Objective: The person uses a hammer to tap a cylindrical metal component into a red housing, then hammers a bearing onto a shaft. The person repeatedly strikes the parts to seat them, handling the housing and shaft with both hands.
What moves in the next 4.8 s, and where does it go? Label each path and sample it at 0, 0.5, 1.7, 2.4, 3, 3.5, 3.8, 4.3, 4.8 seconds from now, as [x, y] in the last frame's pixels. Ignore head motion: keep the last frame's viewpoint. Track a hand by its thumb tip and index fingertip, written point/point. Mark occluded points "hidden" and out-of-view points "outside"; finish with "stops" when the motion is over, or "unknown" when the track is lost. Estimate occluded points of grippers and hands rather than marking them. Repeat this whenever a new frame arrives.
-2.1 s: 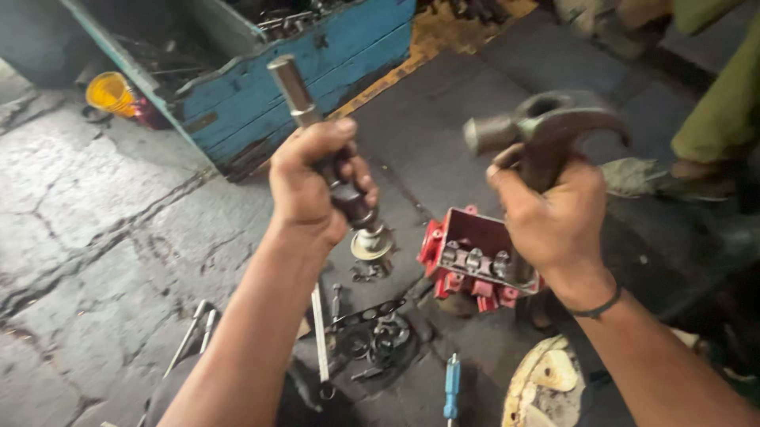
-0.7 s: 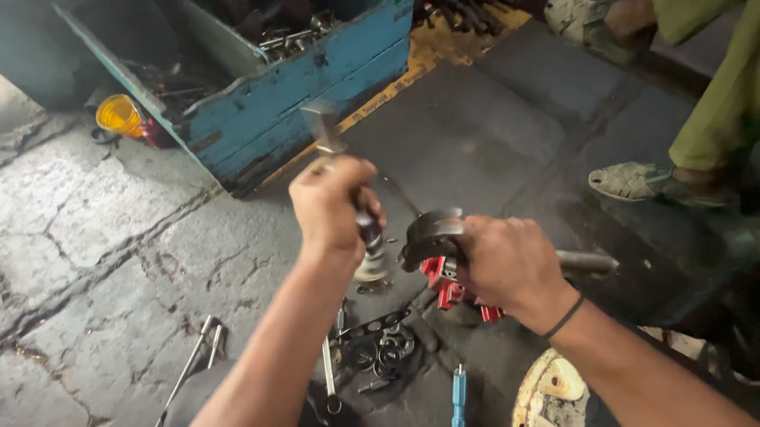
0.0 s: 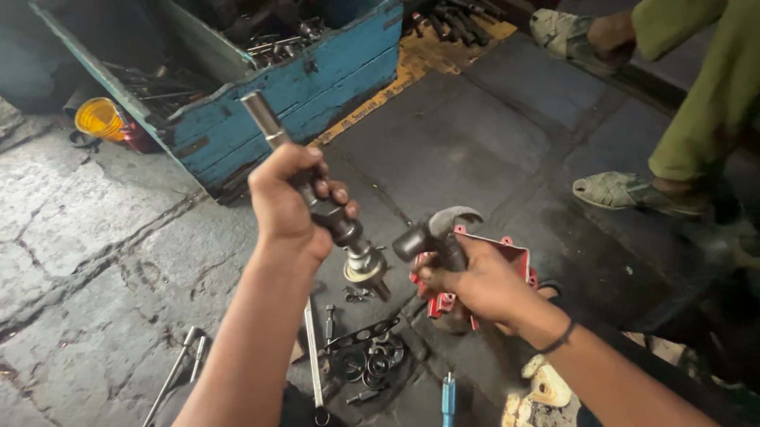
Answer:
steel crankshaft with bearing: [318, 199] [320, 197] [330, 208] [306, 204] [306, 206] [307, 202] [306, 204] [299, 197] [290, 198]
metal claw hammer: [451, 255] [454, 270] [446, 233] [440, 242] [525, 209] [454, 249] [489, 234] [423, 261] [426, 249]
left hand: [308, 151]/[312, 165] [303, 136]/[325, 161] [382, 176]/[343, 190] [337, 169]/[320, 189] [335, 170]/[319, 193] [334, 175]/[322, 194] [337, 177]/[318, 194] [333, 174]/[313, 188] [315, 175]/[305, 189]
right hand: [422, 269]/[418, 257] [419, 257]/[421, 247] [427, 244]/[439, 228] [423, 256]/[418, 235] [484, 217]/[503, 210] [428, 258]/[437, 232] [447, 236]/[439, 233] [399, 259]/[415, 218] [412, 270]/[427, 252]

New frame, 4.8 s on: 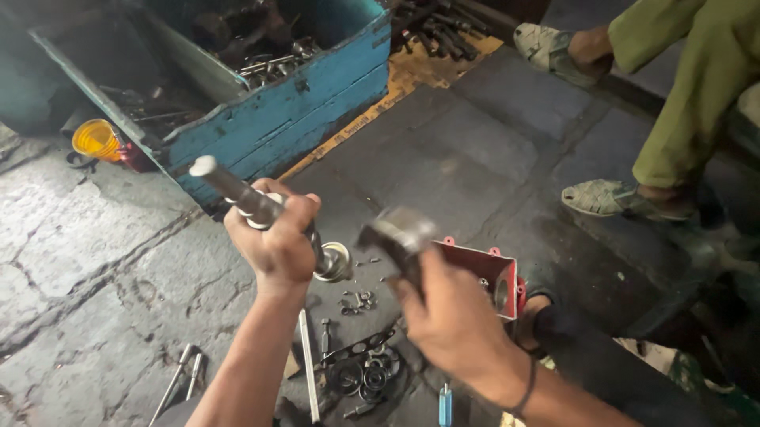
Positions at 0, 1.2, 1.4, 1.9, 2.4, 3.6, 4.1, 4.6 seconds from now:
metal claw hammer: [416, 267] [419, 290] [604, 233] [571, 258] [553, 257] [620, 234] [626, 265] [572, 268]
left hand: [303, 199]/[294, 213] [305, 207]/[295, 213] [306, 205]/[294, 215] [302, 205]/[297, 215] [313, 207]/[301, 217] [306, 215]/[297, 219] [291, 217]/[286, 219] [314, 224]/[299, 225]
right hand: [402, 289]/[417, 270] [408, 283]/[419, 261] [471, 251]/[477, 260] [473, 256]/[472, 254] [428, 248]/[449, 253] [485, 241]/[491, 252] [522, 260]/[547, 235] [485, 255]/[493, 251]

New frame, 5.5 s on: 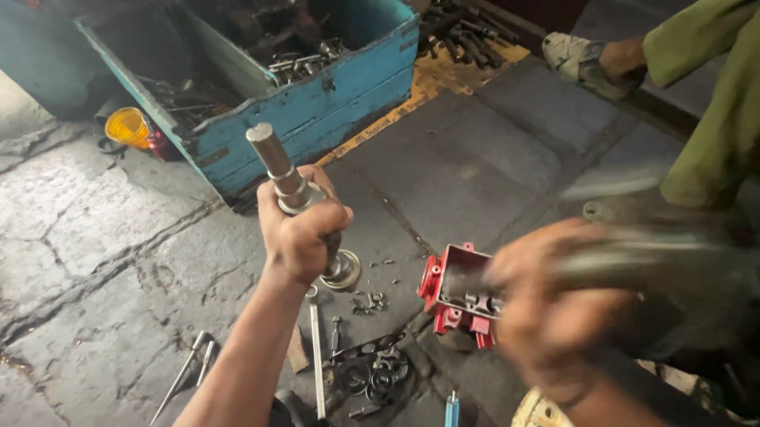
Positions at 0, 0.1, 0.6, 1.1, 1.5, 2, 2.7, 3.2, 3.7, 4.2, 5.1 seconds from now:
steel crankshaft with bearing: [309, 213] [306, 212] [310, 216] [299, 211] [302, 206] [321, 217] [282, 200] [287, 205] [275, 197] [307, 204] [291, 205]
metal claw hammer: [600, 263] [421, 288] [417, 292] [429, 305] [427, 290] [415, 305] [440, 275] [445, 252] [468, 259] [501, 241] [540, 228]
left hand: [339, 212]/[329, 214] [347, 211]/[327, 199] [346, 211]/[328, 212] [339, 205]/[317, 190] [343, 208]/[325, 202] [353, 212]/[335, 209] [318, 202]/[307, 203] [323, 196]/[305, 203] [306, 192]/[301, 193] [343, 202]/[328, 206] [325, 200]/[318, 202]
right hand: [532, 254]/[546, 232] [433, 289]/[446, 266] [413, 313]/[423, 280] [423, 305]/[432, 270] [426, 286]/[440, 264] [411, 319]/[422, 301] [433, 318]/[434, 280] [434, 297]/[430, 276] [452, 290]/[453, 277] [465, 268]/[468, 263] [484, 257]/[493, 247]

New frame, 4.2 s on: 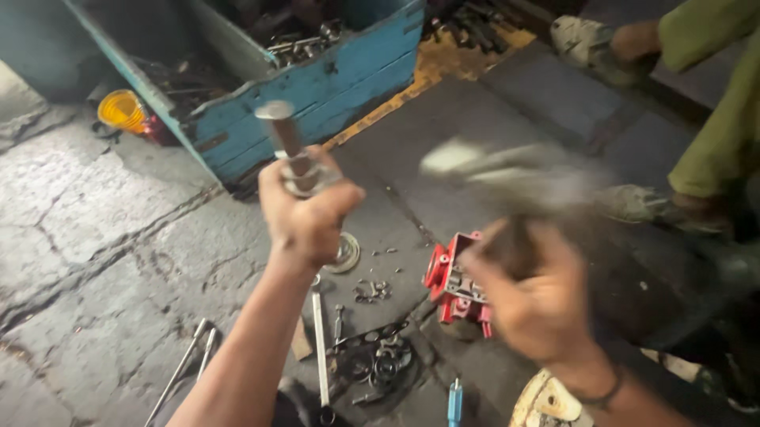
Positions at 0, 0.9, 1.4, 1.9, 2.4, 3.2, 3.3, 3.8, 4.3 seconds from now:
steel crankshaft with bearing: [312, 192] [296, 192] [292, 186] [291, 186] [297, 198] [289, 195] [294, 193] [292, 195] [303, 196]
metal claw hammer: [513, 231] [555, 219] [598, 247] [597, 231] [553, 269] [515, 227] [593, 230] [584, 228] [547, 242]
left hand: [350, 189]/[334, 194] [332, 188]/[323, 190] [321, 184]/[315, 187] [321, 179]/[312, 182] [325, 186]/[315, 188] [315, 183]/[308, 187] [323, 186]/[317, 188] [317, 186]/[311, 189] [330, 188]/[324, 191]
right hand: [475, 259]/[478, 254] [495, 248]/[506, 238] [502, 266]/[515, 260] [526, 246]/[546, 241] [469, 270]/[480, 270] [481, 259]/[486, 241] [517, 238]/[540, 224] [491, 251]/[503, 249] [480, 265]/[489, 264]

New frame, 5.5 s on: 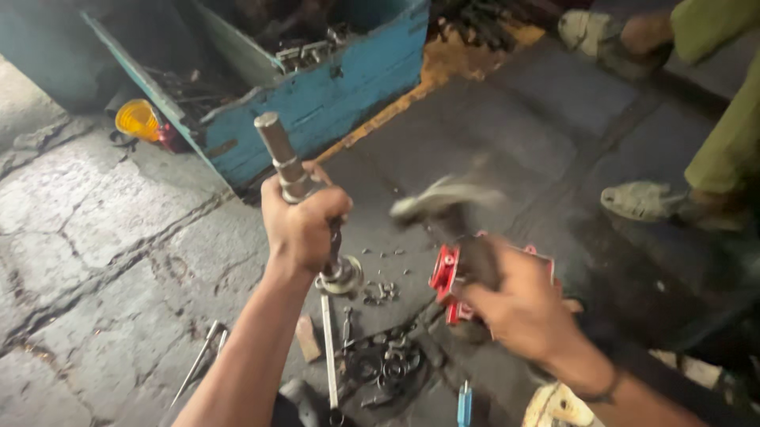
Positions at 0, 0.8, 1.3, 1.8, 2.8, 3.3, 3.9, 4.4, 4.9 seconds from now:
steel crankshaft with bearing: [308, 206] [305, 203] [316, 204] [333, 207] [295, 201] [320, 221] [329, 213] stops
metal claw hammer: [469, 249] [422, 287] [426, 279] [442, 273] [450, 260] [457, 248] [608, 200] [551, 223] [523, 244]
left hand: [340, 196]/[329, 199] [345, 194]/[329, 197] [350, 192]/[331, 196] [363, 196]/[344, 196] [331, 195]/[317, 199] [356, 214]/[338, 218] [361, 210]/[344, 211] [350, 203]/[338, 207] [354, 209]/[340, 210]
right hand: [466, 290]/[458, 268] [432, 314]/[431, 296] [434, 296]/[434, 264] [453, 309]/[454, 271] [464, 291]/[461, 259] [462, 271]/[464, 247] [531, 227]/[554, 217] [481, 251]/[486, 250] [466, 260]/[481, 259]

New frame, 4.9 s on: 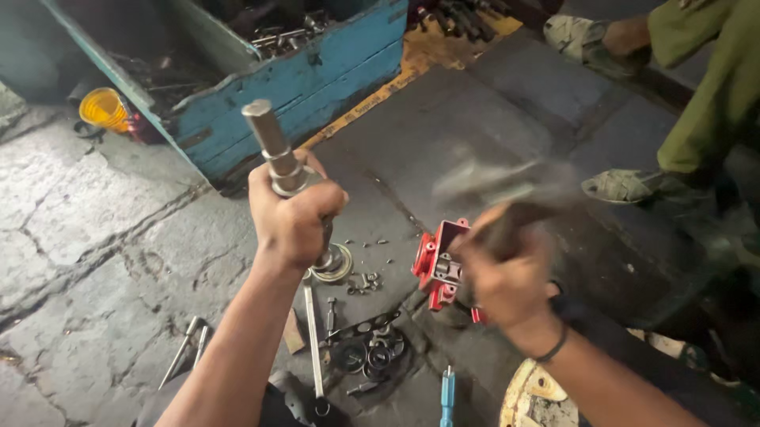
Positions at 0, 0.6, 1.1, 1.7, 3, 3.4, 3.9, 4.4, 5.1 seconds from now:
steel crankshaft with bearing: [300, 197] [298, 199] [303, 194] [293, 192] [290, 191] [291, 194] [303, 199] [293, 195] [317, 187]
metal claw hammer: [505, 225] [422, 264] [435, 247] [534, 187] [509, 205] [479, 229] [505, 212] [505, 205] [445, 268]
left hand: [333, 192]/[318, 194] [332, 190]/[317, 190] [337, 195]/[319, 194] [326, 183]/[317, 190] [316, 177]/[311, 182] [319, 183]/[313, 186] [336, 189]/[324, 189] [311, 176]/[304, 182] [314, 134]/[322, 150]
right hand: [448, 243]/[464, 241] [439, 278]/[426, 262] [456, 273]/[433, 239] [485, 211]/[495, 205] [482, 229]/[483, 222] [473, 252]/[470, 241] [481, 233]/[479, 228] [471, 235]/[476, 225] [406, 296]/[415, 284]

